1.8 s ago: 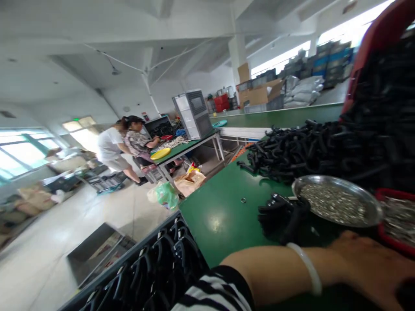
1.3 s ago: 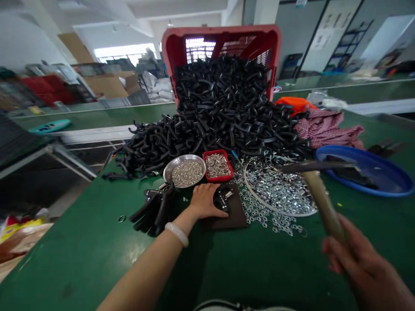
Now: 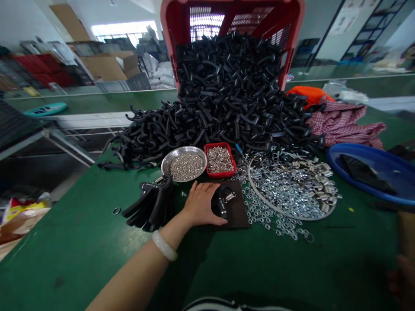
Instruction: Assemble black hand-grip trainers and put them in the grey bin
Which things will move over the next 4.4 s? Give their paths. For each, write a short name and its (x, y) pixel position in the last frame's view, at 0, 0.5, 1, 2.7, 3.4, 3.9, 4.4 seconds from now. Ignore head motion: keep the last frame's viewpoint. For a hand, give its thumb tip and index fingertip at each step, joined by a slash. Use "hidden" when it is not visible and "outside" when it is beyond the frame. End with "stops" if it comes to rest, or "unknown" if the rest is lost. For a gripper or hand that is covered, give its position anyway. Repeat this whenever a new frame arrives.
wooden-handled hammer: (324, 220) (378, 236) (378, 236) hidden (280, 188) (330, 213) (388, 243)
black hand-grip trainer: (220, 201) (209, 197) (223, 195) (223, 196) (223, 196) (225, 197) (221, 189)
left hand: (226, 223)/(221, 185) (218, 215)/(205, 184) (231, 215)/(223, 181) (230, 216)/(222, 182) (229, 216)/(222, 182) (229, 212)/(224, 190) unknown

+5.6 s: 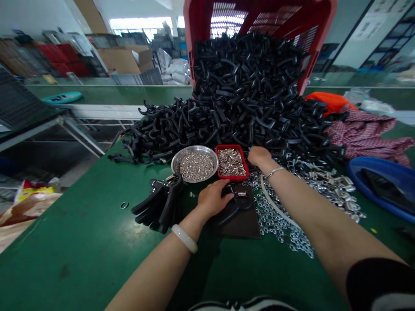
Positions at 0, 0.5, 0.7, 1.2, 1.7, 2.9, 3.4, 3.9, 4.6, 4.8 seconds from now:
small blue-handled tool: (250, 150) (257, 172) (259, 185) (251, 183) (262, 182) (250, 170) (239, 148) (236, 152) stops
left hand: (232, 194)/(229, 180) (232, 193)/(228, 180) (229, 194)/(227, 180) (228, 196)/(227, 180) (228, 195)/(227, 180) (228, 195)/(227, 180) (209, 173)/(207, 169) (203, 169)/(202, 170) (205, 170)/(203, 168) (205, 171)/(203, 166)
right hand: (248, 153)/(250, 153) (250, 172)/(252, 171) (244, 189)/(249, 186) (240, 189)/(244, 186) (244, 186)/(251, 184) (242, 175)/(243, 174) (228, 160)/(233, 160) (205, 165)/(205, 166) (254, 191)/(250, 192) (251, 191)/(247, 191)

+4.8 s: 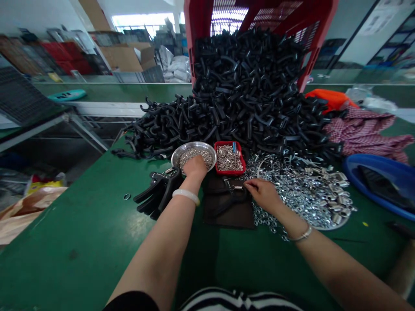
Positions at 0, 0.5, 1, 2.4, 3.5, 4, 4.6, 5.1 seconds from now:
black hand-grip trainer: (230, 197) (230, 195) (228, 192) (218, 195) (232, 195) (236, 197) stops
left hand: (203, 166)/(202, 161) (225, 173)/(227, 173) (228, 172)/(229, 170) (220, 184)/(224, 181) (230, 188)/(234, 176) (233, 190)/(240, 181) (232, 191)/(239, 180) (229, 197)/(236, 191)
right hand: (246, 184)/(243, 185) (248, 188)/(244, 187) (243, 179)/(239, 174) (235, 192)/(232, 191) (240, 205)/(233, 194) (240, 205)/(234, 193) (240, 206)/(234, 193) (312, 218)/(316, 200)

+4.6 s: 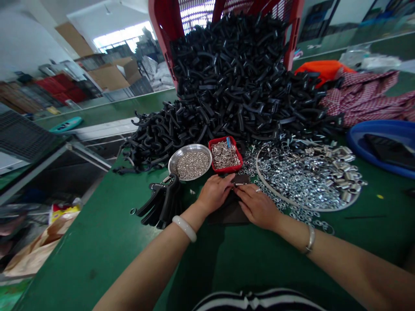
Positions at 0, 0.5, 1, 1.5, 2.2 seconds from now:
left hand: (230, 188)/(235, 176) (228, 195)/(235, 188) (231, 204)/(235, 190) (227, 201)/(234, 188) (227, 202)/(231, 185)
right hand: (241, 202)/(233, 190) (317, 202)/(318, 183) unknown

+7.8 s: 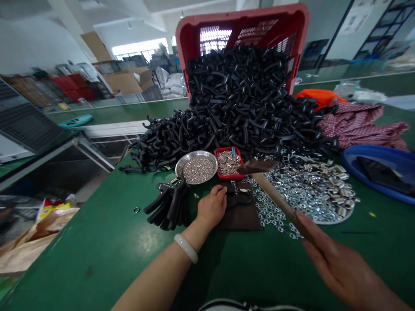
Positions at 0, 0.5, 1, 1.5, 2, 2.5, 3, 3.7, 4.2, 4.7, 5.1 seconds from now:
black hand-grip trainer: (236, 196) (237, 196) (212, 194) (169, 192) (165, 192) hidden hidden hidden hidden hidden hidden
stack of black hand-grip trainers: (168, 204) (168, 204) (168, 204) (168, 204) (166, 203) (169, 203) (161, 196) (153, 219) (154, 227) outside outside
left hand: (225, 197)/(226, 189) (240, 208)/(232, 186) (219, 206)/(206, 179) (162, 191)/(163, 188) (151, 184)/(166, 195) (144, 190)/(161, 201) unknown

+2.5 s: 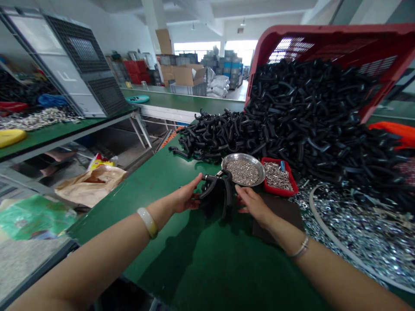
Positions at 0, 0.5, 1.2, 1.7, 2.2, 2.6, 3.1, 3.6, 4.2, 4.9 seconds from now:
stack of black hand-grip trainers: (216, 194) (216, 185) (206, 203) (207, 211) (110, 296) outside outside outside outside outside
right hand: (235, 185)/(233, 189) (224, 181)/(224, 170) (212, 224)/(219, 182) unknown

